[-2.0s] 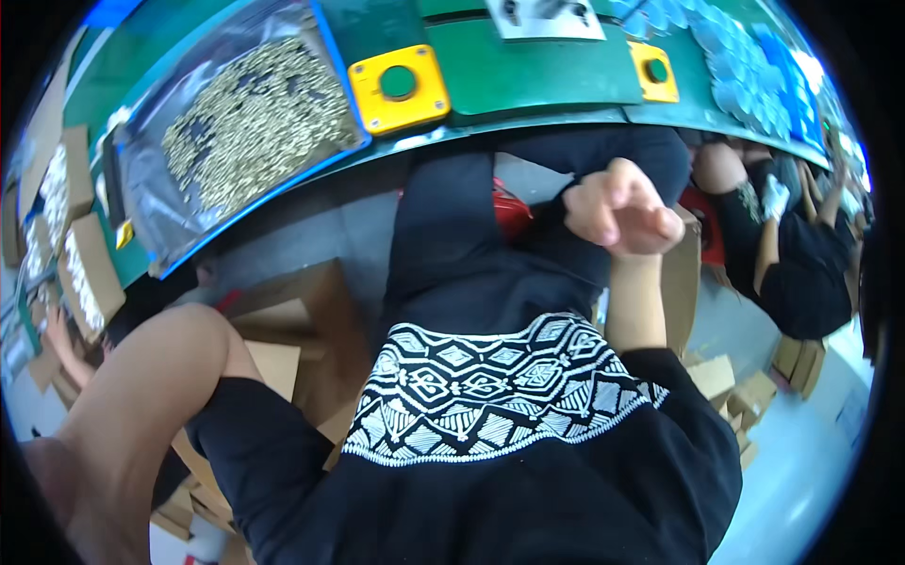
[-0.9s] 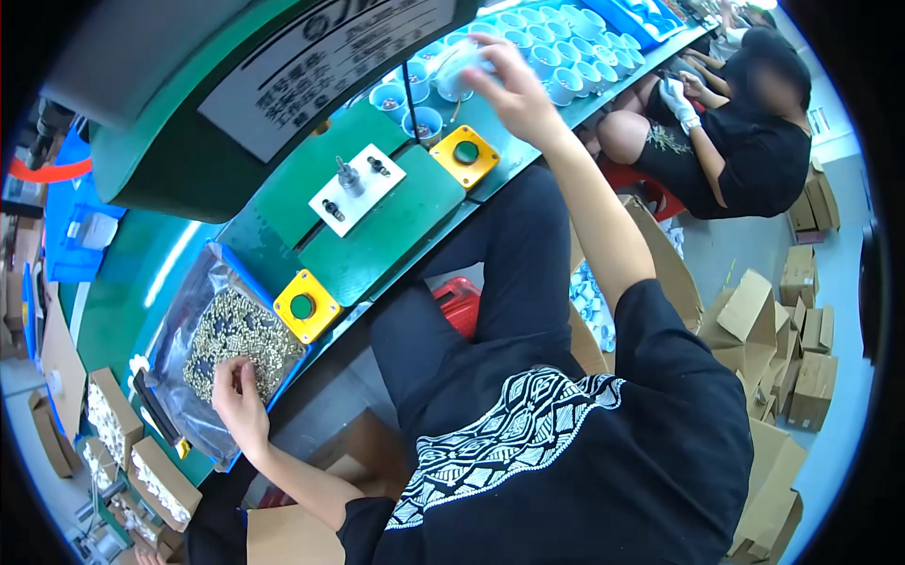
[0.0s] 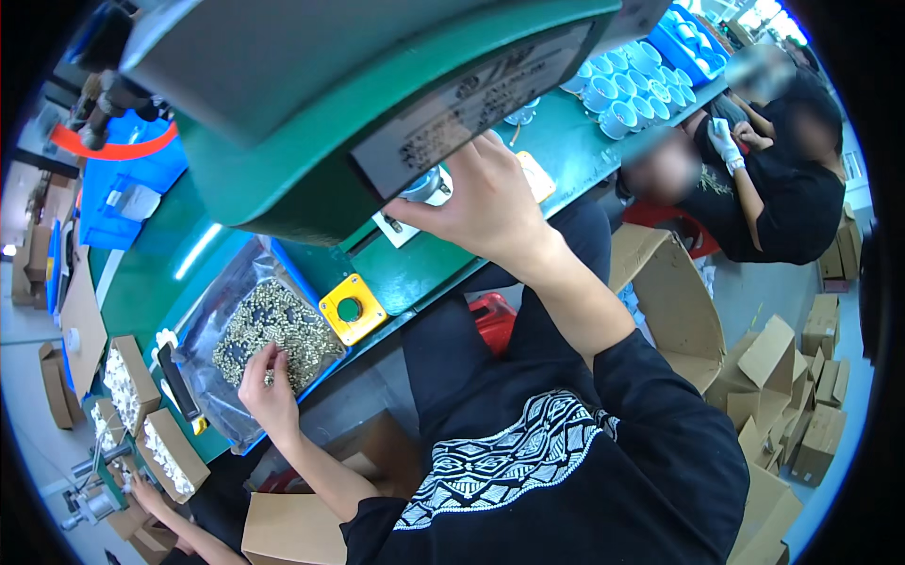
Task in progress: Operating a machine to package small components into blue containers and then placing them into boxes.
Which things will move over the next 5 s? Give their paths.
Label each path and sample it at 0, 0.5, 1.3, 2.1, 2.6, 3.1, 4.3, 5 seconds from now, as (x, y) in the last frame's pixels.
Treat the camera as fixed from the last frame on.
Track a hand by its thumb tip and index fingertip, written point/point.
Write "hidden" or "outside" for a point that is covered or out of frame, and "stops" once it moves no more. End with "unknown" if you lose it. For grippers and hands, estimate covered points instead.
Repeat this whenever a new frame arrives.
small brass insert: (269, 379) (316, 330) hidden hidden hidden hidden hidden hidden
left hand: (277, 353)/(271, 349) (348, 314)/(341, 306) (358, 320)/(356, 315) (333, 307)/(328, 300) (347, 182)/(338, 181) (403, 170)/(382, 163) (392, 167)/(373, 161) (321, 308)/(317, 296)
right hand: (393, 201)/(409, 135) (399, 213)/(404, 149) (514, 186)/(509, 170) (500, 192)/(494, 176) (534, 172)/(517, 171) (542, 177)/(517, 176) unknown

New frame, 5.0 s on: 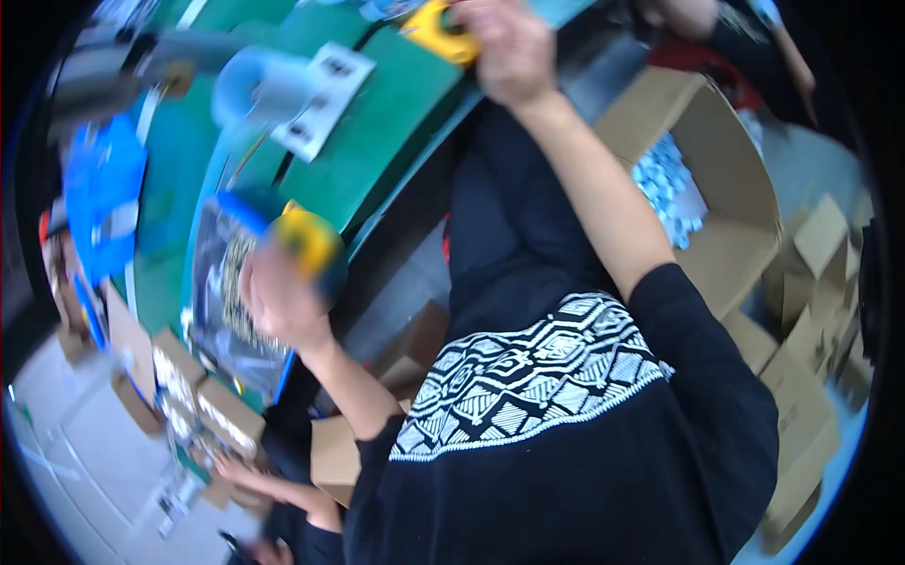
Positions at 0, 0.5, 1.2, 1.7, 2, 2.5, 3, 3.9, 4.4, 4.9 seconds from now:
light blue plastic cup with wire: (262, 89) (262, 89) (262, 89) (262, 89) (262, 89) (230, 115) outside outside stops
light blue plastic cup with wire: outside outside outside outside outside outside outside (305, 73) (250, 110) (258, 104)
left hand: (286, 252)/(276, 243) (281, 264)/(270, 251) (255, 261)/(238, 247) (272, 254)/(267, 249) (266, 264)/(264, 262) (262, 259)/(262, 259) (265, 261)/(263, 260) (265, 258)/(263, 253) (265, 262)/(264, 259) (273, 269)/(273, 267)
right hand: (470, 21)/(453, 22) (467, 19)/(451, 24) (463, 23)/(450, 22) (481, 14)/(459, 13) (331, 118)/(328, 26) (226, 161)/(204, 75) outside (316, 115)/(337, 48) (257, 158)/(236, 82) (389, 78)/(403, 36)

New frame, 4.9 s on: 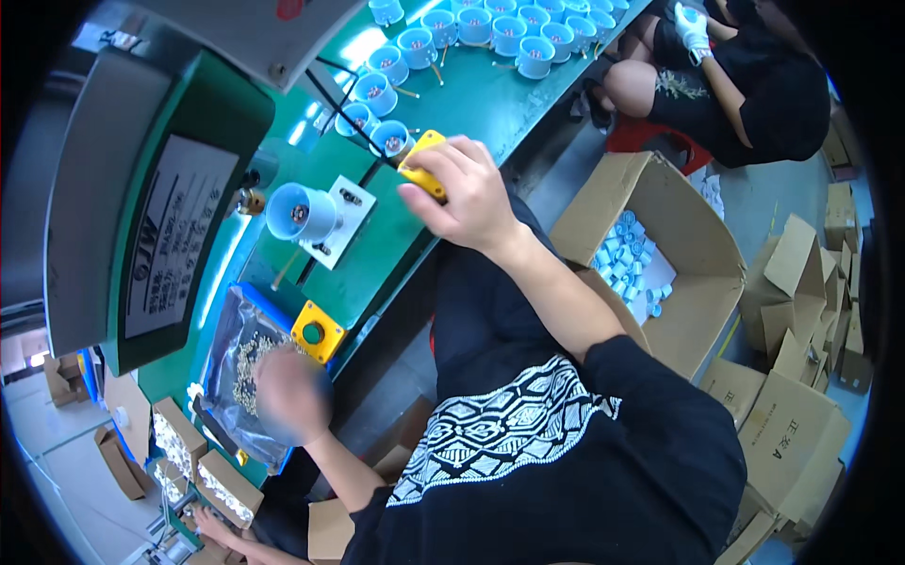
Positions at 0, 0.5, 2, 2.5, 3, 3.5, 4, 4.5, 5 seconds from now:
left hand: (287, 353)/(285, 351) (314, 338)/(309, 338) (275, 238)/(267, 232) (307, 196)/(297, 197) (306, 261)/(296, 248) (328, 339)/(313, 327) (300, 356)/(294, 350) (294, 353)/(288, 346) (294, 351)/(289, 344)
right hand: (394, 203)/(405, 170) (421, 184)/(418, 170) (443, 142)/(432, 134) (450, 135)/(434, 130) (458, 138)/(441, 133) (455, 157)/(441, 143) (464, 148)/(449, 140) (444, 167)/(437, 151) (288, 256)/(264, 177)

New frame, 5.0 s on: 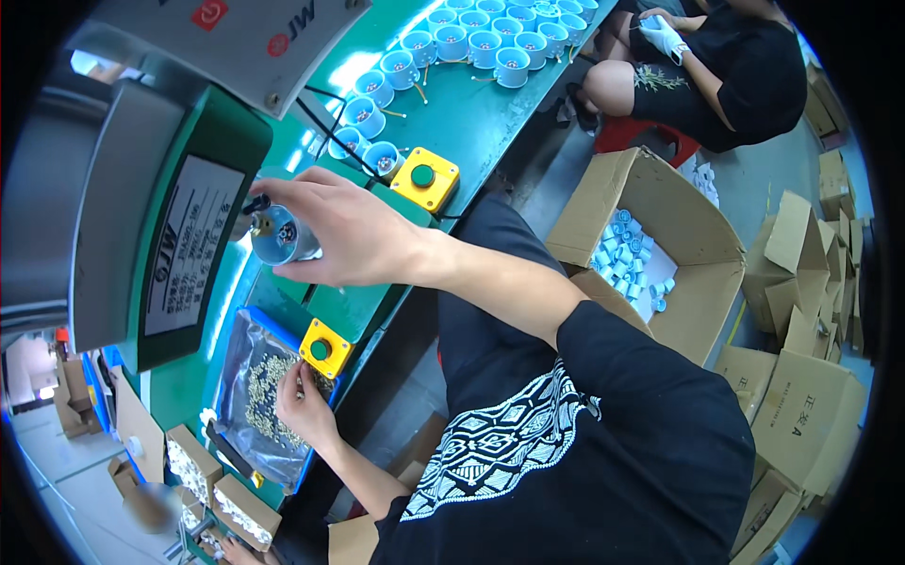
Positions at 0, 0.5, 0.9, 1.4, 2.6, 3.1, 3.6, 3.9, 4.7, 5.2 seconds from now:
light blue plastic cup with wire: (283, 236) hidden hidden hidden hidden hidden hidden hidden (383, 5) hidden
light blue plastic cup with wire: (373, 89) (353, 125) (334, 167) (305, 240) stops
left hand: (301, 369)/(296, 363) (306, 369)/(303, 364) (307, 369)/(304, 366) (303, 371)/(299, 366) (317, 366)/(311, 356) (306, 359)/(300, 356) (289, 368)/(285, 364) (270, 301)/(259, 295) (298, 247)/(290, 240) (333, 343)/(319, 336)
right hand: (287, 273)/(260, 199) (309, 71)/(309, 61) (395, 91)/(384, 79) (306, 283)/(311, 233) (415, 189)/(409, 179) (418, 165)/(405, 165) (418, 167)/(407, 167) (424, 157)/(411, 157) (416, 168)/(406, 167) (435, 158)/(424, 157)

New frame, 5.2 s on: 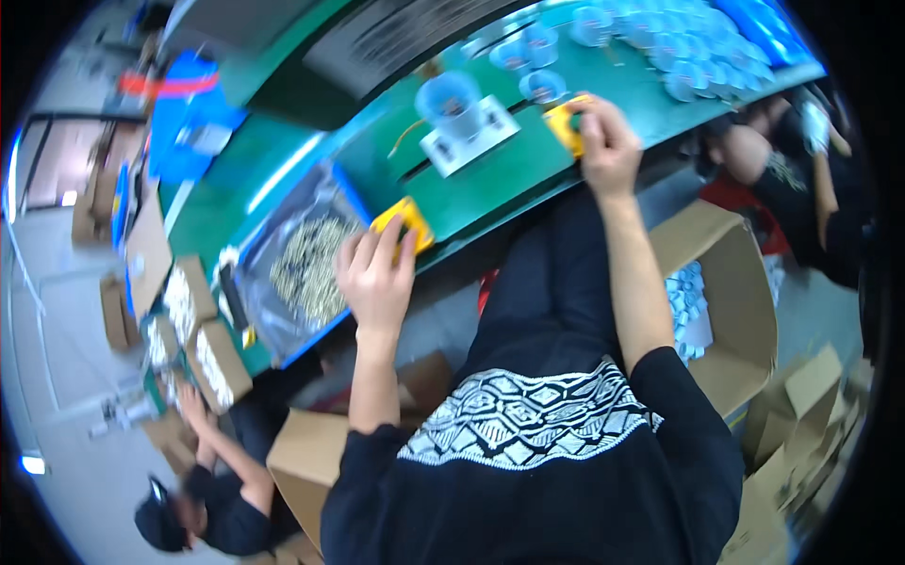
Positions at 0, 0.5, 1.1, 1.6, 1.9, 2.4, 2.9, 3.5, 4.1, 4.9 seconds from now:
light blue plastic cup with wire: (450, 105) (450, 105) (450, 105) (426, 91) outside outside outside hidden hidden hidden
light blue plastic cup with wire: (591, 25) (591, 25) (591, 25) (591, 25) (591, 25) (591, 25) (591, 25) (583, 34) (442, 109) (444, 117)
left hand: (402, 238)/(392, 225) (347, 259)/(335, 248) (351, 258)/(346, 255) (346, 257)/(341, 259) (346, 258)/(342, 261) (348, 261)/(345, 265) (348, 258)/(345, 260) (355, 255)/(349, 257) (349, 255)/(344, 248) (383, 259)/(380, 255)
right hand: (581, 116)/(570, 111) (581, 131)/(580, 118) (575, 124)/(576, 110) (417, 131)/(426, 44) (544, 3)/outside (534, 19)/(539, 2) (574, 50)/(582, 35) (581, 43)/(591, 29) (424, 149)/(455, 77) (564, 127)/(562, 110)

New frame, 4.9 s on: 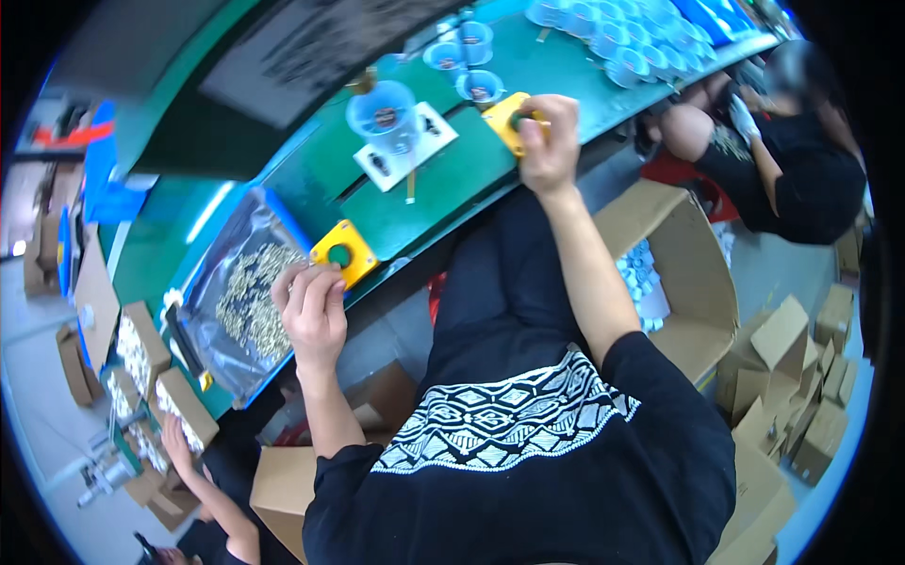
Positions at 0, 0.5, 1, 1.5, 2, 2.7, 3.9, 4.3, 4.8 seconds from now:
left hand: (331, 279)/(328, 275) (293, 288)/(289, 286) (286, 280)/(283, 278) (338, 114)/(325, 112) (349, 114)/(341, 111) (323, 253)/(308, 240) (294, 286)/(290, 279) stops
right hand: (512, 122)/(509, 105) (533, 102)/(519, 97) (527, 103)/(517, 99) (519, 107)/(507, 102) (514, 115)/(506, 106) (523, 120)/(515, 109) (538, 104)/(519, 99) (364, 142)/(380, 51) outside

